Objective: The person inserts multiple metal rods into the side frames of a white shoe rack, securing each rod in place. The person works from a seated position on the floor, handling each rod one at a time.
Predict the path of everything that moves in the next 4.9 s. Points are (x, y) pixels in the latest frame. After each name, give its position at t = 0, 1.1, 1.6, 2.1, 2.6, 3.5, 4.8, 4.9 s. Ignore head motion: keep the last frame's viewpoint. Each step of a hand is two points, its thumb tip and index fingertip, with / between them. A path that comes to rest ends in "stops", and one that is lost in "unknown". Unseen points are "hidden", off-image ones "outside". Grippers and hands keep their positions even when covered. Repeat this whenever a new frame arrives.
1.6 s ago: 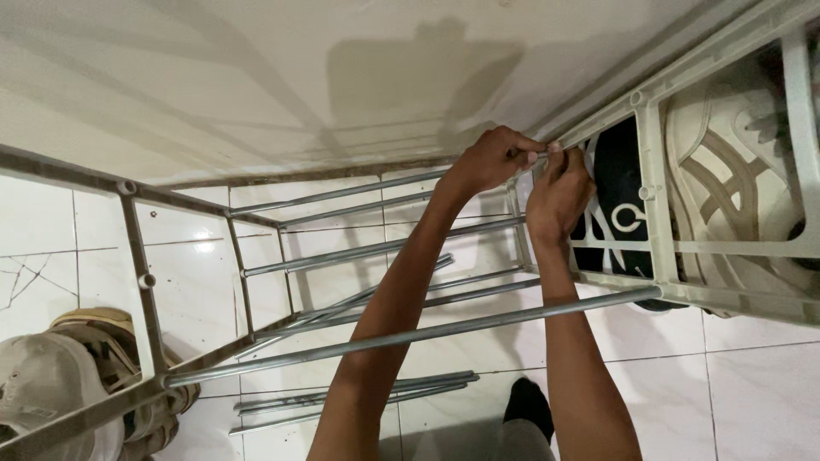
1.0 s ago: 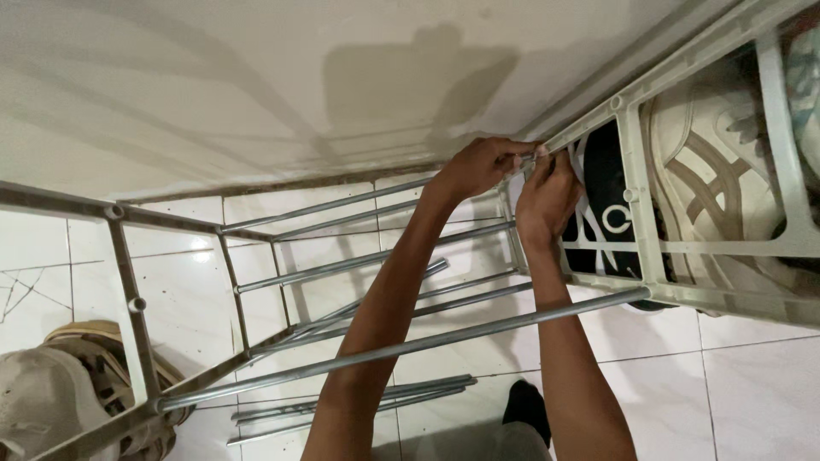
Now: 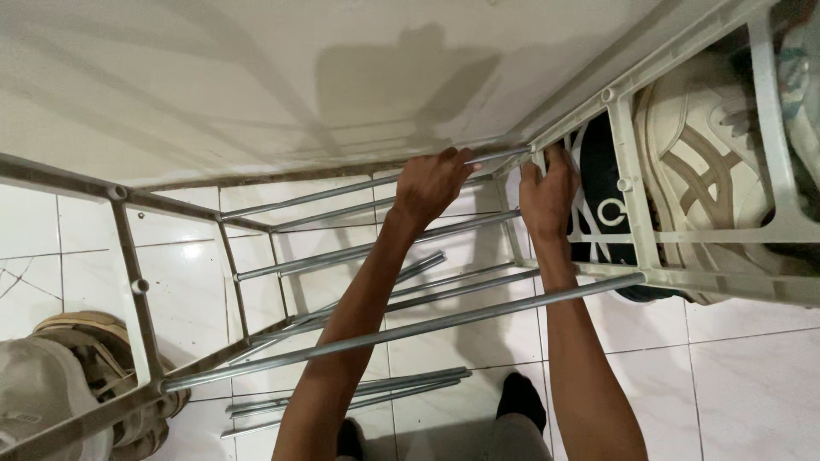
left hand: (479, 167)/(469, 151) (418, 237)/(377, 157) (399, 233)/(381, 164) (417, 224)/(418, 156) (414, 226)/(415, 160) (426, 229)/(410, 150) (383, 179)/(406, 161) (384, 181)/(406, 162)
right hand: (531, 164)/(538, 136) (431, 191)/(457, 146) (459, 188)/(497, 157) (517, 157)/(553, 130) (523, 161)/(552, 130) (516, 159)/(548, 136) (512, 164)/(543, 131) (512, 163)/(540, 138)

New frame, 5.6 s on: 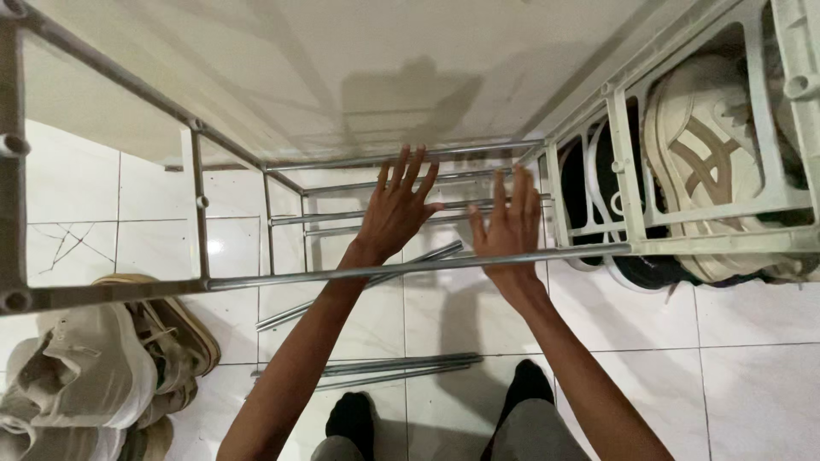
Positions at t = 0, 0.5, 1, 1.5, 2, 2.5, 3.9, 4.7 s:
gray metal rod: (363, 284) (363, 284) (363, 284) (363, 284) (363, 284) (370, 285) (415, 280) (409, 242)
gray metal rod: (364, 289) (364, 289) (364, 289) (364, 289) (364, 289) (371, 289) (363, 325) (363, 325)
left hand: (446, 211)/(438, 162) (429, 225)/(413, 184) (421, 215)/(409, 180) (381, 269)/(382, 249) (341, 297)/(342, 277) (338, 291)/(339, 289) (359, 266)/(357, 259) (358, 231)/(357, 220)
right hand: (471, 207)/(500, 167) (453, 205)/(473, 170) (454, 199)/(469, 166) (430, 274)/(425, 256) (410, 290)/(401, 265) (406, 288)/(405, 271) (434, 262)/(455, 253) (414, 230)/(431, 203)

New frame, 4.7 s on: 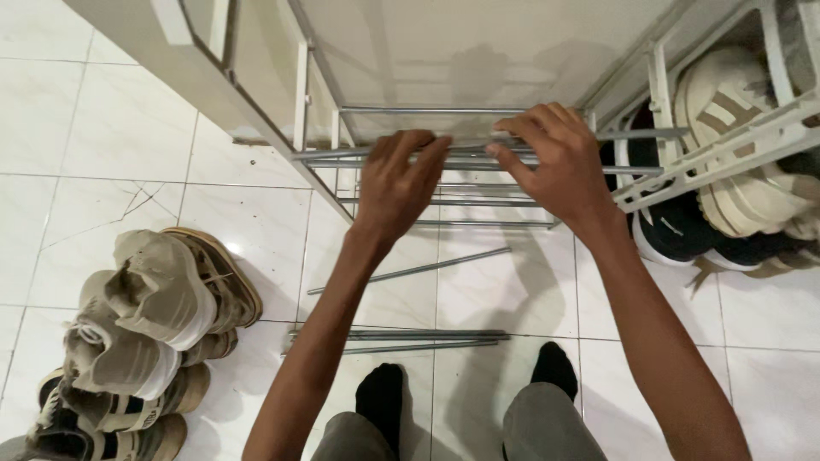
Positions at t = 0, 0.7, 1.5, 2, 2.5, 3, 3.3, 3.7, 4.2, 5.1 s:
gray metal rod: (489, 147) (516, 110) (508, 109) (478, 87) (488, 93) (482, 86) (489, 82) (493, 86) (484, 91) (501, 109)
left hand: (441, 155)/(446, 140) (347, 115)/(295, 74) (319, 134)/(279, 81) (339, 142)/(296, 90) (340, 144)/(304, 90) (346, 129)/(332, 100) (349, 126)/(333, 101) (352, 125)/(341, 102) (436, 134)/(445, 118) (579, 164)/(610, 122)
right hand: (488, 150)/(502, 132) (456, 127)/(452, 112) (439, 131)/(437, 119) (438, 117)/(435, 109) (439, 119)/(442, 128) (417, 125)/(429, 115) (417, 122)/(425, 117) (415, 118)/(427, 126) (557, 110)/(566, 95) (581, 165)/(625, 144)

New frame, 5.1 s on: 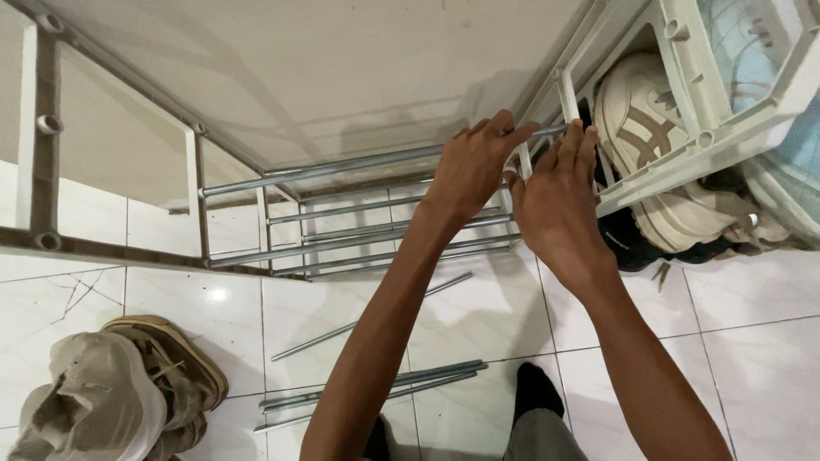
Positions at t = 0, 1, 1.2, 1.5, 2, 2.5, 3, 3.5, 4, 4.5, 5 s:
gray metal rod: (387, 159) (382, 163) (384, 164) (377, 165) stops
left hand: (512, 176)/(534, 127) (506, 160)/(534, 131) (507, 169)/(532, 133) (504, 178)/(532, 137) (507, 159)/(513, 143) (506, 158)/(491, 139) (510, 155)/(494, 143) (519, 150)/(494, 145) (472, 165)/(469, 147) (465, 158)/(456, 152) (471, 161)/(454, 156)
right hand: (511, 182)/(556, 148) (511, 175)/(549, 150) (509, 173)/(553, 147) (508, 178)/(551, 161) (512, 174)/(532, 164) (522, 170)/(543, 133) (535, 154)/(566, 105) (538, 156)/(545, 125) (512, 158)/(525, 131) (487, 165)/(537, 117) (480, 165)/(523, 130)

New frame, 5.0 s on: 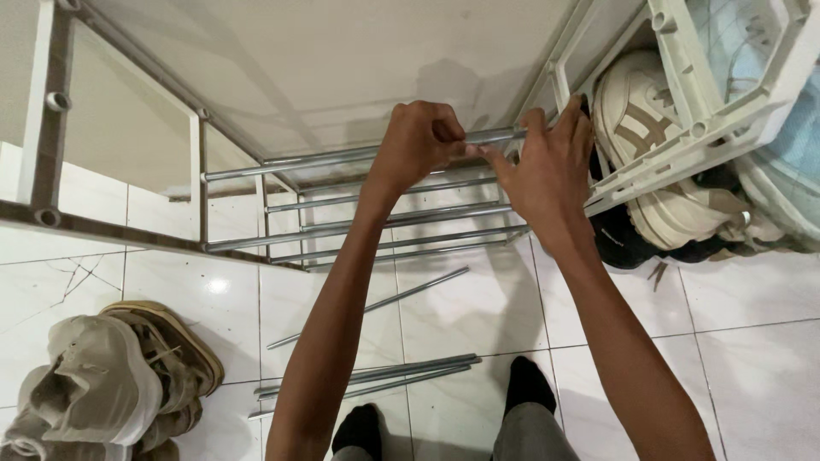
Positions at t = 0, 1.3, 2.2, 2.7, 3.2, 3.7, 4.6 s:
gray metal rod: (382, 151) hidden hidden hidden (330, 164) stops
gray metal rod: (370, 307) (370, 307) (383, 314) (408, 292) (411, 250) (378, 175) (399, 93)
left hand: (475, 148)/(459, 142) (349, 318)/(347, 306) (336, 329)/(337, 325) (358, 302)/(357, 294) (331, 261)/(330, 257) (280, 185)/(277, 173) (221, 134)/(153, 108)
right hand: (484, 151)/(528, 118) (392, 326)/(389, 311) (411, 316)/(412, 308) (412, 299)/(422, 287) (413, 250)/(434, 242) (370, 184)/(391, 170) (370, 100)/(373, 91)

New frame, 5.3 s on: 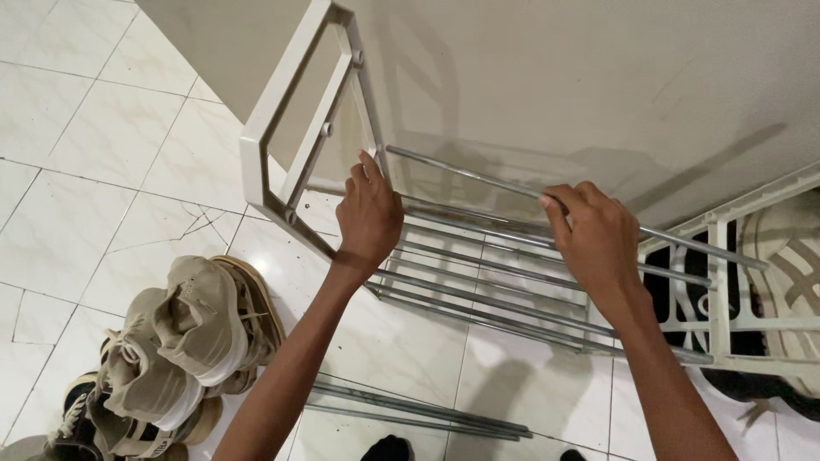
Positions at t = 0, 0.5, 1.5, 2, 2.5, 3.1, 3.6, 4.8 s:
gray metal rod: (566, 204) (554, 208) (553, 180) (553, 186) (544, 183) (545, 185) (548, 182) (539, 174)
left hand: (388, 201)/(360, 157) (386, 196)/(362, 149) (390, 196)/(365, 148) (393, 198)/(369, 149) (389, 195)/(367, 147) (387, 195)/(369, 147) (383, 191)/(365, 146) (427, 176)/(419, 145)
right hand: (543, 202)/(546, 198) (531, 203)/(534, 200) (524, 182)/(528, 175) (525, 183)/(530, 189) (511, 189)/(522, 180) (510, 186)/(514, 193) (513, 185)/(519, 182) (619, 185)/(619, 182)

